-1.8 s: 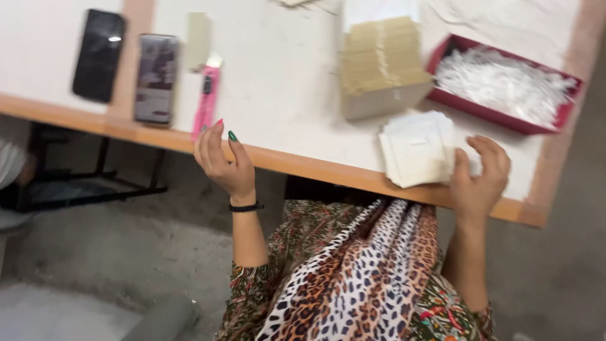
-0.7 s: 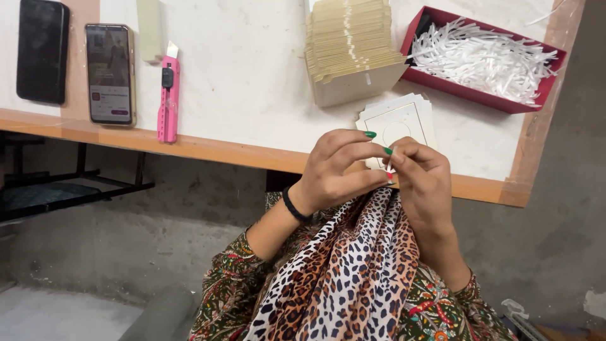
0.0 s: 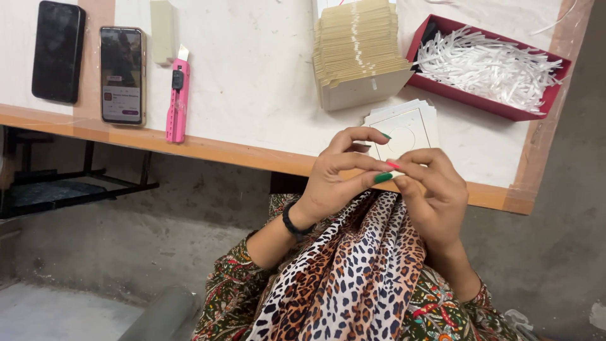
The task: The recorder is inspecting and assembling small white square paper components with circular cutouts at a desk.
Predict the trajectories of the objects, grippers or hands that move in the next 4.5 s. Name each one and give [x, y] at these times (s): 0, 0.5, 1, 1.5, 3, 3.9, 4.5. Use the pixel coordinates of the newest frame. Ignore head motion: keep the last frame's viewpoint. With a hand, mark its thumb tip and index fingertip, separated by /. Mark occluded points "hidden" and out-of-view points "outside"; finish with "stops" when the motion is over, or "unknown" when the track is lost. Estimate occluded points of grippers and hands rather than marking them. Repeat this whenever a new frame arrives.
cream square card with circle: [401, 138] [401, 138] [392, 135] [419, 153] [443, 161] [474, 166] [457, 133]
short white ribbon strip: [396, 174] [389, 165] [406, 160] [426, 155] [429, 165] [438, 176] [444, 179]
left hand: [382, 181]/[389, 169] [381, 171]/[384, 164] [387, 168]/[378, 111] [380, 156]/[395, 145] [392, 169]/[394, 157] [405, 185]/[426, 179] [409, 190]/[429, 183]
right hand: [393, 179]/[396, 165] [390, 168]/[389, 166] [407, 118]/[407, 112] [430, 155]/[433, 156] [431, 168]/[433, 164] [441, 170]/[443, 170] [468, 178]/[441, 165]

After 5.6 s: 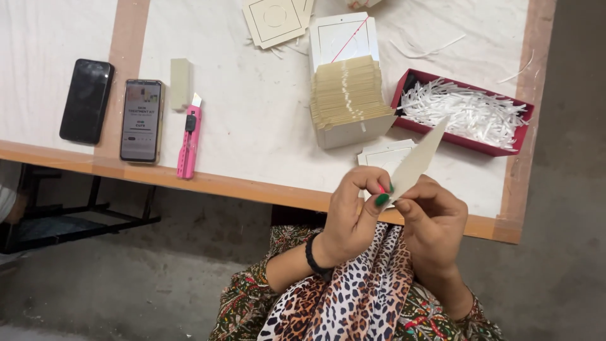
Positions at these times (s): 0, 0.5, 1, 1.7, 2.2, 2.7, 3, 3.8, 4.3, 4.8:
cream square card with circle: [417, 163] [394, 166] [360, 159] [366, 167] [349, 121] [360, 112] [347, 120] [350, 132] stops
short white ribbon strip: [393, 203] hidden hidden hidden hidden [360, 107] [357, 113] [351, 127] stops
short white ribbon strip: hidden hidden hidden hidden hidden hidden hidden hidden [480, 102] [467, 107]
left hand: [387, 196]/[378, 189] [380, 213]/[379, 209] [370, 204]/[361, 198] [364, 194]/[364, 185] [342, 123]/[289, 93] [353, 123]/[302, 86] [341, 129]/[288, 99] [318, 165]/[293, 144] [365, 169]/[368, 155] [340, 178]/[341, 166]
right hand: [402, 202]/[402, 193] [391, 207]/[392, 206] [374, 205]/[381, 200] [411, 180]/[410, 178] [356, 112]/[358, 105] [381, 118]/[407, 81] [380, 122]/[398, 86] [469, 100]/[472, 99] [478, 102]/[483, 100] [470, 113]/[476, 110]

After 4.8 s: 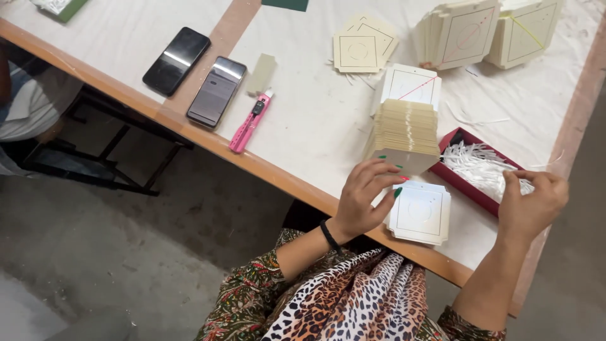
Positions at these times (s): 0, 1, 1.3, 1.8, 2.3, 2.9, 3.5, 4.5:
short white ribbon strip: [507, 173] [430, 203] [432, 205] [434, 214] [426, 223] [416, 223] [413, 223] [477, 191]
left hand: [392, 191]/[400, 179] [431, 206]/[438, 187] [427, 209]/[431, 200] [428, 218]/[430, 211] [423, 233]/[427, 226] [407, 233]/[409, 227] [238, 99]/[208, 75] [240, 81]/[203, 51]
right hand: [508, 179]/[514, 178] [437, 211]/[437, 208] [435, 215]/[436, 212] [445, 215]/[435, 212] [435, 218]/[428, 216] [425, 217]/[422, 216] [430, 215]/[425, 215] [494, 188]/[494, 191]

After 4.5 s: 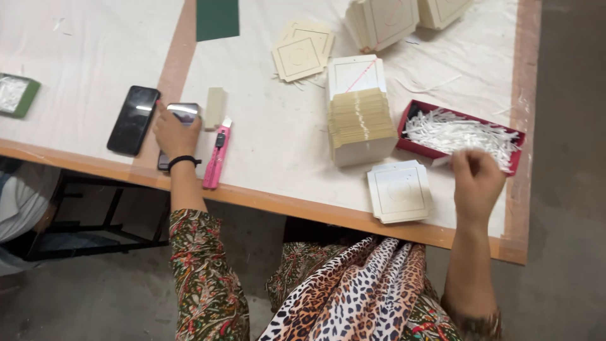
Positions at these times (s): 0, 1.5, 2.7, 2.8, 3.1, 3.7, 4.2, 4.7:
smartphone in pink patterned case: [180, 131] [277, 40] [464, 75] [461, 76] [458, 77] [454, 68] [443, 115] [443, 115]
left hand: [198, 120]/[155, 103] [249, 5]/outside [241, 137]/[243, 125] [229, 149]/[231, 138] [220, 163]/[221, 153] [277, 174]/[271, 161] [368, 196]/[368, 184] [384, 181]/[383, 170]
right hand: [457, 153]/[458, 156] [329, 63]/outside [441, 92]/[478, 75] [439, 94]/[476, 76] [434, 76]/[469, 47] [434, 66]/[466, 43] [457, 132]/[459, 118] [443, 115]/[446, 113]

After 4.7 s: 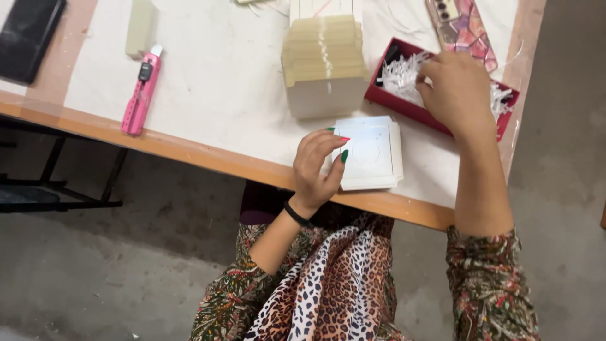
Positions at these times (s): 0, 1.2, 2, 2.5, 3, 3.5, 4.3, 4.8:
cream square card with circle: [366, 153] [366, 153] [366, 153] [366, 153] [366, 153] [366, 153] [392, 143] [375, 170]
short white ribbon strip: hidden [359, 210] [360, 206] [359, 209] [358, 207] [370, 140] [413, 153] [407, 189]
left hand: [342, 154]/[341, 141] [357, 230]/[352, 219] [350, 210]/[354, 203] [352, 214]/[355, 203] [353, 212]/[353, 207] [347, 199]/[337, 165] [381, 136]/[374, 112] [357, 162]/[348, 148]
right hand: [421, 82]/[425, 79] [366, 212]/[364, 210] [347, 222]/[357, 204] [359, 218]/[364, 212] [357, 219]/[360, 213] [377, 139]/[377, 131] [413, 156]/[415, 157] [412, 188]/[416, 188]

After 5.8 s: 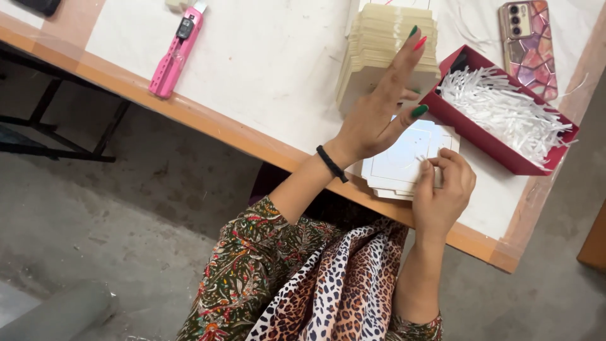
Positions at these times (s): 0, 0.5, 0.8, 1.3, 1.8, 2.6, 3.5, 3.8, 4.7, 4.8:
cream square card with circle: [400, 154] [400, 160] [400, 160] [400, 160] [403, 167] [430, 198] [442, 207] [444, 209] [456, 215] [455, 215]
short white ribbon strip: [421, 159] [419, 166] [421, 171] [440, 173] [412, 184] [451, 194] hidden hidden hidden hidden
left hand: [425, 109]/[413, 50] [376, 86]/[388, 69] [374, 94]/[391, 65] [366, 107]/[338, 59] [384, 189]/[377, 149] [399, 198]/[389, 147] [409, 223]/[412, 214] [409, 220]/[410, 211] [410, 235]/[418, 228] [412, 237]/[418, 228]
right hand: [427, 164]/[432, 163] [423, 170]/[429, 168] [429, 171]/[435, 170] [443, 177]/[446, 176] [420, 187]/[422, 183] [457, 196]/[460, 197] [416, 221]/[429, 214] [413, 221]/[428, 216] [443, 224]/[445, 230] [443, 227]/[445, 232]

